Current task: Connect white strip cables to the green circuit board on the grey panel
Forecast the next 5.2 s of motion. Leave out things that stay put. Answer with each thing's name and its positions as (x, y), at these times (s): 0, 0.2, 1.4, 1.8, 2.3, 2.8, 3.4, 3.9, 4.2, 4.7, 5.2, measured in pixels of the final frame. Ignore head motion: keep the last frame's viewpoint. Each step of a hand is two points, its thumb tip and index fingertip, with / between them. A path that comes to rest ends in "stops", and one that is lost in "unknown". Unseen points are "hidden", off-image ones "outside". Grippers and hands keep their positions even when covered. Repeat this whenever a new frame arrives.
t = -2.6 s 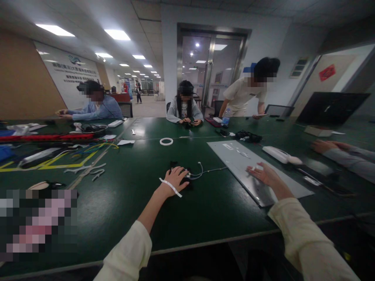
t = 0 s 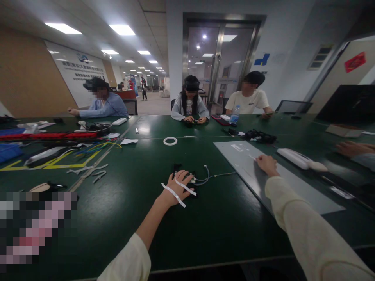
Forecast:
green circuit board in black bracket with wires: (185, 179) (185, 179) (185, 179) (185, 179) (185, 179) (185, 179) (185, 179) (185, 188) (184, 187) (175, 188) (158, 186)
grey rectangular panel: (268, 173) (268, 173) (268, 173) (268, 173) (268, 173) (268, 173) (268, 173) (271, 175) (269, 176) (262, 176) (247, 177)
white strip: (175, 194) (175, 195) (174, 192) (174, 191) (174, 191) (174, 192) (172, 194) (169, 194) (167, 195) (159, 193) (140, 191)
white strip: (186, 187) (186, 187) hidden hidden (180, 181) (183, 185) (184, 189) (182, 188) (182, 187) (172, 186) (156, 184)
white strip: (253, 157) (257, 160) (171, 197) (168, 195) (169, 195) (177, 192) (174, 193) (172, 195) (171, 197) (164, 194) (144, 192)
left hand: (192, 191)/(194, 177) (192, 192)/(194, 177) (190, 192)/(191, 179) (189, 193)/(190, 180) (188, 195)/(192, 179) (190, 192)/(192, 178) (193, 204)/(192, 179) (191, 205)/(192, 180) (190, 204)/(191, 179) (181, 202)/(182, 179) (163, 197)/(164, 179)
right hand: (258, 159)/(258, 161) (258, 157)/(257, 158) (181, 185)/(175, 179) (178, 188)/(172, 182) (181, 194)/(174, 186) (188, 184)/(181, 177) (231, 172)/(230, 165) (232, 171)/(232, 163) (233, 170)/(231, 163) (229, 170)/(226, 165) (220, 178)/(216, 168)

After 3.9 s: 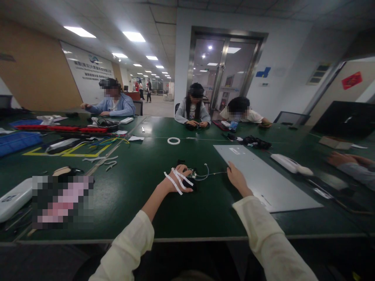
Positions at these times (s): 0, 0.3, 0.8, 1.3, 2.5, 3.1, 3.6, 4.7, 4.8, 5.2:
green circuit board in black bracket with wires: (189, 175) (188, 173) (180, 175) (166, 173) (162, 177) (166, 161) (179, 161) (189, 179) stops
grey rectangular panel: (262, 174) (261, 175) (254, 174) (241, 174) (242, 176) (228, 177) (209, 184) (196, 182) (192, 185) (192, 185)
white strip: (173, 182) (172, 182) (165, 181) (149, 178) (145, 183) (143, 171) (153, 170) (172, 181) (172, 181) (165, 185)
white strip: (185, 178) (185, 177) (177, 176) (162, 173) (156, 179) (158, 162) (166, 161) (183, 178) (183, 178) (177, 180)
white strip: (179, 177) (178, 178) (171, 176) (155, 173) (151, 178) (149, 164) (160, 164) (178, 177) (178, 177) (171, 181)
left hand: (192, 192)/(193, 172) (191, 191)/(193, 171) (183, 189)/(185, 171) (168, 184)/(169, 170) (164, 192)/(165, 169) (168, 177)/(168, 150) (179, 178)/(179, 149) (189, 195)/(191, 172) (190, 195)/(191, 171) (186, 195)/(184, 168)
right hand: (229, 169)/(229, 162) (229, 168)/(228, 162) (226, 167)/(224, 163) (217, 173)/(215, 165) (211, 176)/(209, 168) (203, 190)/(198, 180) (199, 210)/(188, 202) (196, 210)/(197, 219) stops

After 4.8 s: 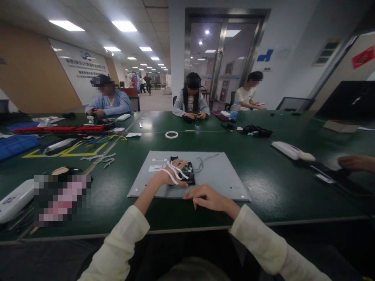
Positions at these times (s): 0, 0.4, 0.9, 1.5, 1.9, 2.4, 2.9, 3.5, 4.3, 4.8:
green circuit board in black bracket with wires: (185, 172) (184, 172) (181, 173) (181, 176) (185, 167) (188, 170) (184, 173) (198, 170) (238, 184) (279, 199)
white strip: (169, 174) (162, 179) (154, 192) (153, 200) (153, 202) (152, 204) (151, 204) (149, 206) (153, 207) (155, 208)
white strip: (180, 171) (174, 174) (166, 185) (165, 190) (165, 190) (165, 191) (164, 191) (163, 189) (168, 195) (170, 197)
white strip: (175, 170) (168, 175) (159, 187) (158, 193) (158, 193) (157, 195) (156, 195) (154, 195) (159, 199) (162, 200)
left hand: (187, 187)/(188, 163) (183, 188)/(181, 161) (175, 196)/(170, 170) (175, 199)/(169, 174) (175, 199)/(169, 174) (175, 198)/(170, 174) (175, 198)/(170, 173) (173, 191)/(169, 170) (179, 203)/(177, 177) (180, 208)/(182, 184)
right hand: (193, 202)/(196, 213) (193, 201)/(194, 211) (196, 182)/(191, 181) (192, 192)/(184, 165) (185, 176)/(191, 161) (203, 164)/(185, 165) (193, 177)/(175, 177) (208, 175)/(201, 171) (256, 193)/(237, 183) (288, 213)/(283, 198)

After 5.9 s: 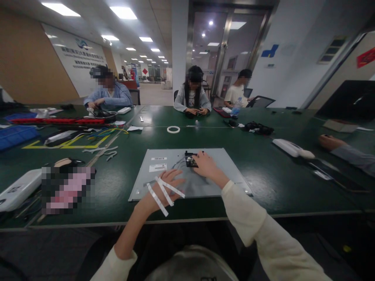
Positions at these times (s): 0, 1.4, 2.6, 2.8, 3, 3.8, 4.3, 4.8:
white strip: (158, 201) (130, 198) (177, 167) (179, 165) (180, 168) (179, 168) (178, 166) (176, 166)
white strip: (173, 189) (144, 183) (187, 156) (188, 155) (189, 157) (188, 158) (191, 152) (197, 150)
white strip: (165, 192) (134, 188) (181, 160) (184, 159) (184, 162) (183, 162) (181, 160) (179, 159)
left hand: (180, 192)/(185, 181) (151, 184)/(157, 173) (189, 157)/(191, 151) (190, 156)/(192, 151) (190, 158)/(192, 153) (188, 156)/(190, 150) (186, 155)/(186, 143) (182, 151)/(185, 139)
right hand: (194, 167)/(193, 158) (193, 172)/(191, 162) (208, 156)/(204, 155) (207, 155)/(202, 155) (202, 156)/(198, 156) (198, 161)/(197, 165) (202, 156)/(201, 160) (206, 154)/(204, 157)

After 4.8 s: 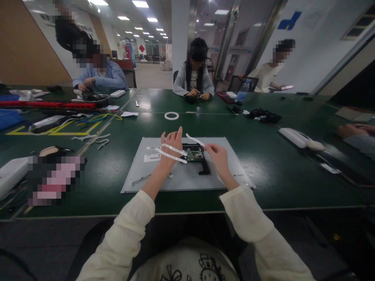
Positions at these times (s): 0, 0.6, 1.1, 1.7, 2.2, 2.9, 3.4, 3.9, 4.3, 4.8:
white strip: (172, 157) (181, 157) (181, 155) (184, 155) (184, 155) (183, 155) (177, 152) (186, 191) (190, 196) (191, 197)
white strip: (196, 140) (201, 146) stops
white strip: (175, 149) (186, 152) (186, 151) (189, 150) (188, 150) (188, 150) (195, 142) (207, 166) stops
left hand: (180, 141)/(182, 127) (196, 150)/(197, 143) (198, 151)/(197, 145) (199, 151)/(197, 147) (199, 152)/(198, 147) (193, 144)/(196, 135) (185, 140)/(187, 132) (199, 171)/(203, 162) (204, 179)/(204, 168) (208, 180)/(203, 167)
right hand: (206, 145)/(204, 148) (208, 147)/(205, 151) (207, 149)/(206, 152) (205, 151)/(207, 155) (207, 152)/(209, 152) (200, 149)/(198, 155) (205, 149)/(205, 153) (215, 166)/(217, 170) (216, 165)/(217, 169) (212, 160)/(215, 165)

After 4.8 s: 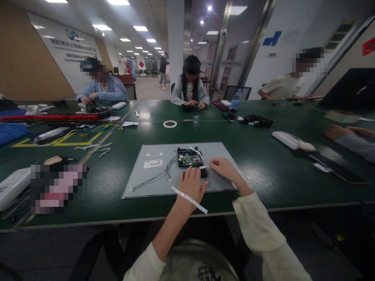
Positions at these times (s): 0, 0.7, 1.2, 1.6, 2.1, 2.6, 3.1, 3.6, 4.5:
white strip: (190, 200) (191, 201) (191, 201) (191, 200) (190, 200) (190, 193) (190, 195) (193, 171) (171, 152)
left hand: (206, 182)/(201, 170) (206, 183)/(202, 170) (206, 185)/(202, 172) (205, 184)/(201, 170) (204, 184)/(201, 170) (200, 182)/(200, 171) (200, 181)/(200, 170) (187, 172)/(193, 168) (167, 147)/(167, 152)
right hand: (210, 164)/(212, 169) (212, 165)/(212, 169) (207, 166)/(211, 170) (208, 167)/(212, 167) (211, 166)/(210, 167) (199, 192)/(196, 182) (199, 198)/(195, 199) (204, 187)/(198, 187) (181, 161)/(176, 160)

